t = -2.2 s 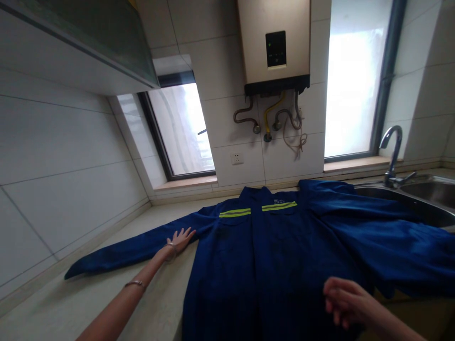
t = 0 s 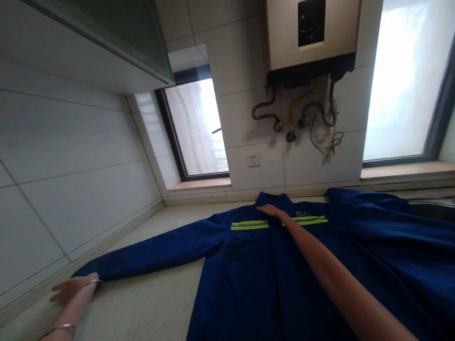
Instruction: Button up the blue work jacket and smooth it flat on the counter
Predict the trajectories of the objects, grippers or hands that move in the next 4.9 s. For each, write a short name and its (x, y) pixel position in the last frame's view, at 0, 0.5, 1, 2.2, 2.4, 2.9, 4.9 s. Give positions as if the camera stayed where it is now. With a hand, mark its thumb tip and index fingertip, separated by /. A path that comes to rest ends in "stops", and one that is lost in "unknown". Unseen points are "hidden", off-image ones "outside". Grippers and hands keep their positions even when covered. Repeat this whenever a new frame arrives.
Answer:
blue work jacket with reflective stripes: (279, 270) (279, 268) (277, 263) (273, 264) (274, 265) (280, 270) (285, 280)
right hand: (260, 207)/(262, 208) (306, 198)/(303, 198) (298, 200)/(296, 200) (246, 211)/(250, 205) (238, 215)/(240, 211) (267, 222)/(269, 214) (277, 243)/(277, 230)

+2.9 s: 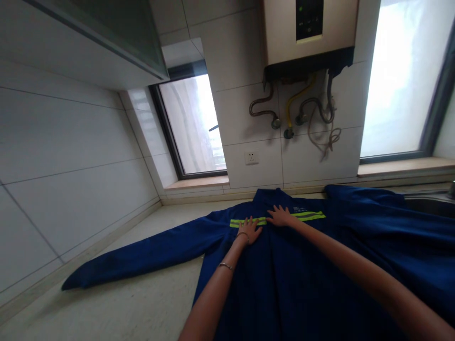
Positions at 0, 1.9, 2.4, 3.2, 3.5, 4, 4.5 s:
blue work jacket with reflective stripes: (279, 267) (284, 277) (284, 286) (288, 296) (288, 296) (291, 305) (293, 310)
right hand: (266, 220)/(267, 212) (276, 240)/(276, 228) (282, 237)/(278, 232) (286, 260)/(279, 258) (283, 273)/(271, 265) (289, 268)/(287, 266) (301, 289)/(291, 281)

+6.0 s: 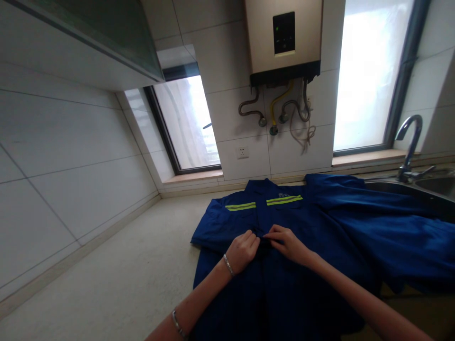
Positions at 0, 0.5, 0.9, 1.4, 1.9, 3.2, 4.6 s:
left hand: (258, 243)/(259, 245) (261, 244)/(265, 239) (262, 250)/(260, 253) (261, 249)/(260, 250) (262, 245)/(260, 229) (260, 259)/(263, 226) (201, 238)/(200, 232)
right hand: (271, 242)/(262, 240) (269, 245)/(265, 243) (268, 250)/(267, 249) (269, 250)/(264, 243) (272, 235)/(267, 235) (276, 233)/(270, 232) (321, 265)/(309, 261)

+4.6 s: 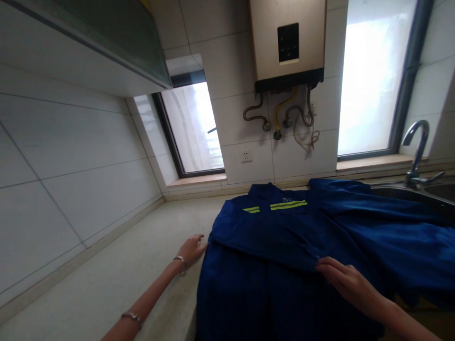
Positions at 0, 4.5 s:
left hand: (205, 243)/(204, 236) (170, 235)/(173, 233)
right hand: (329, 273)/(316, 269) (335, 236)/(324, 235)

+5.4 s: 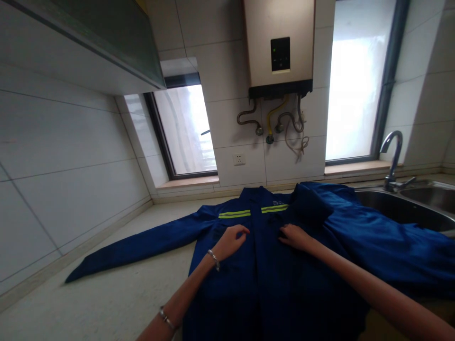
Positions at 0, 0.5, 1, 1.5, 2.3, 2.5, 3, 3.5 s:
left hand: (246, 234)/(252, 234) (253, 229)/(252, 220) (249, 245)/(248, 247) (263, 242)/(270, 240) (266, 254)/(275, 250) (263, 252)/(270, 247) (263, 252)/(267, 251) (265, 253)/(266, 254)
right hand: (281, 239)/(283, 235) (284, 224)/(278, 219) (289, 238)/(278, 232) (278, 248)/(271, 243) (278, 250)/(268, 241) (277, 248)/(269, 242) (275, 250)/(269, 247) (276, 250)/(271, 249)

